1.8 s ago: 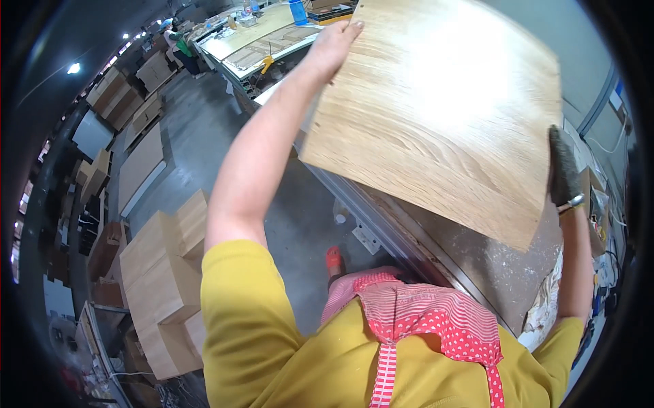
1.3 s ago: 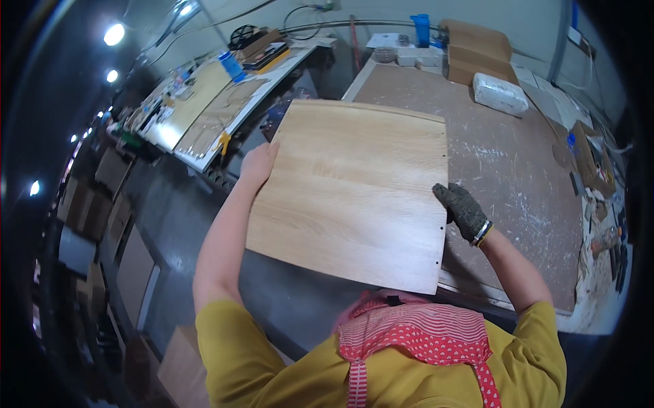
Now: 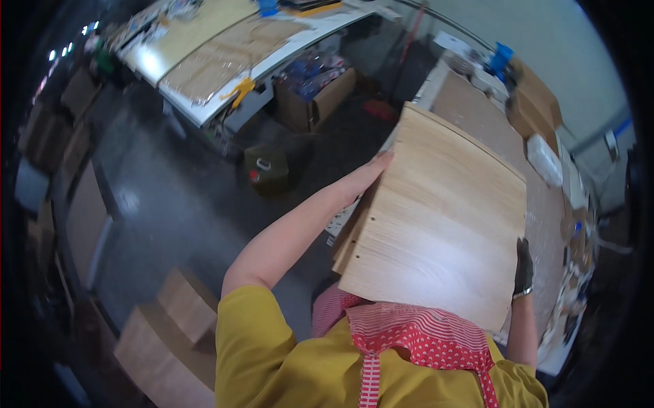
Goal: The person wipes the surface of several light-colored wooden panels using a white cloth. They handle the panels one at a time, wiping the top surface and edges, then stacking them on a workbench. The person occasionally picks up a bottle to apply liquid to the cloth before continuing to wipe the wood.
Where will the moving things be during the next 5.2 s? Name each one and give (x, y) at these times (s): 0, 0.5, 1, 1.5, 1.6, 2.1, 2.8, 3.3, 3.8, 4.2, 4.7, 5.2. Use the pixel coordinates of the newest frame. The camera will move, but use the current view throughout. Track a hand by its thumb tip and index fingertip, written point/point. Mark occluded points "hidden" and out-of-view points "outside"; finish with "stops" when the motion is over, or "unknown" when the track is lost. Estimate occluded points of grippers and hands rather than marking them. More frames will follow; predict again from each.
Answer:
bunch of light wooden panels: (441, 214) (439, 220) (450, 233) (463, 237) (463, 238) (474, 252) (467, 247) (459, 232) (457, 223) (462, 232) (473, 230) (458, 234)
stack of light wooden panels: (345, 245) (351, 252) hidden hidden hidden (376, 222) stops
left hand: (387, 150)/(388, 156) (374, 171)/(381, 187) (376, 182)/(388, 189) (378, 169)/(384, 183) (383, 171)/(385, 184) (415, 228)/(401, 225) (381, 274)/(378, 268) (376, 280)/(373, 272) (394, 210)/(385, 199) (414, 257)/(395, 225) (438, 276)/(411, 235) (434, 283)/(416, 242)
right hand: (522, 244)/(515, 235) (517, 251)/(509, 245) (508, 253)/(488, 244) (512, 263)/(497, 251) (511, 264)/(499, 252) (519, 281)/(512, 273) (534, 266)/(526, 259) (533, 267)/(524, 260) (505, 276)/(501, 263) (527, 263)/(514, 257) (537, 258)/(523, 254) unknown

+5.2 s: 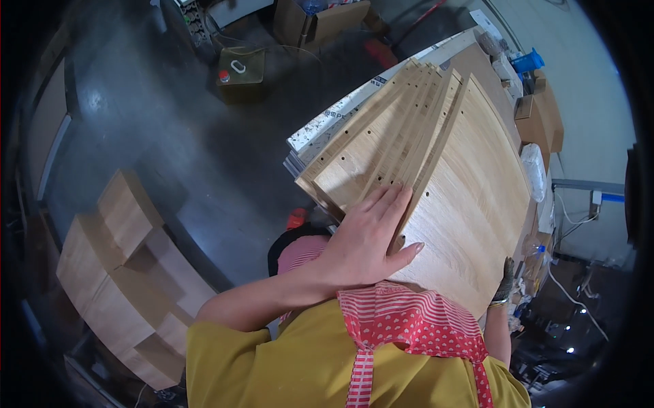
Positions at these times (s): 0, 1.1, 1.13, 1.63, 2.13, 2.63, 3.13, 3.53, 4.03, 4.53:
bunch of light wooden panels: (460, 194) (455, 195) (453, 196) (454, 202) (466, 208) (470, 219) (459, 213) (467, 224) (489, 234) (491, 233)
left hand: (414, 245)/(405, 186) (412, 246)/(398, 189) (408, 252)/(394, 195) (388, 278)/(388, 231) (402, 178)/(386, 144) (416, 164)/(397, 150) (368, 150)/(380, 128) (406, 153)/(407, 130) (490, 184)/(472, 163) (536, 224)/(523, 171)

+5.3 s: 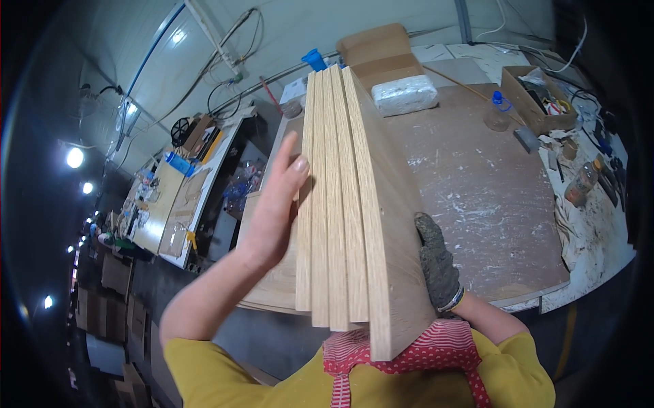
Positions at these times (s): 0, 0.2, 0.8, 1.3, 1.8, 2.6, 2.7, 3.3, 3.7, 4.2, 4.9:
bunch of light wooden panels: (353, 209) (377, 198) (428, 193) (431, 189) (451, 185) (465, 172) (457, 176) (467, 188) (458, 194) (494, 179) (408, 197)
left hand: (302, 160)/(299, 140) (323, 178)/(342, 160) (378, 171)/(369, 120) (339, 71)/(354, 68) (388, 71)/(410, 83) (308, 162)/(327, 154) (305, 175)/(322, 165) (271, 186)/(319, 151) (316, 219)/(318, 184) (255, 202)/(274, 171) (248, 186)/(257, 163)
right hand: (421, 248)/(420, 220) (426, 250)/(426, 218) (404, 328)/(432, 294) (409, 309)/(451, 295) (419, 290)/(517, 310) (553, 213)/(563, 175) (555, 210)/(561, 175) (581, 177)/(588, 154) (596, 182)/(601, 163) (584, 189)/(589, 161) (573, 184)/(581, 175)

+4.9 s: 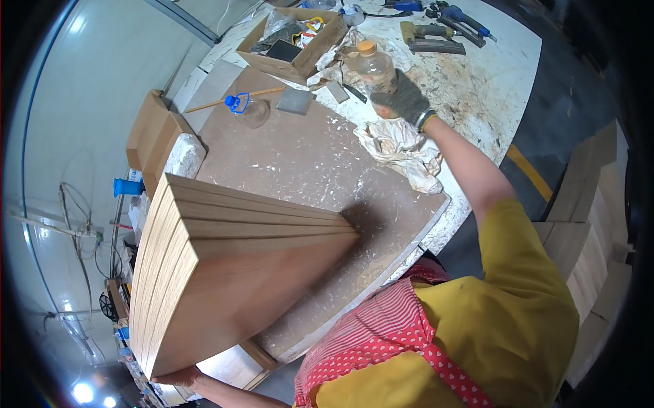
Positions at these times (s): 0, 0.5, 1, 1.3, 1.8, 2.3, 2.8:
bunch of light wooden panels: (230, 270) (232, 268) (233, 251) (227, 251) (229, 261) (232, 271) (237, 268)
clear bottle with orange cap: (377, 78) (435, 127) (428, 121) (446, 144) (435, 132) (435, 99) (393, 73)
right hand: (372, 99)/(381, 74) (454, 124)/(440, 106) (452, 117)/(438, 101) (469, 135)/(458, 120) (456, 132)/(445, 113) (436, 113)/(438, 84) (405, 103)/(408, 84)

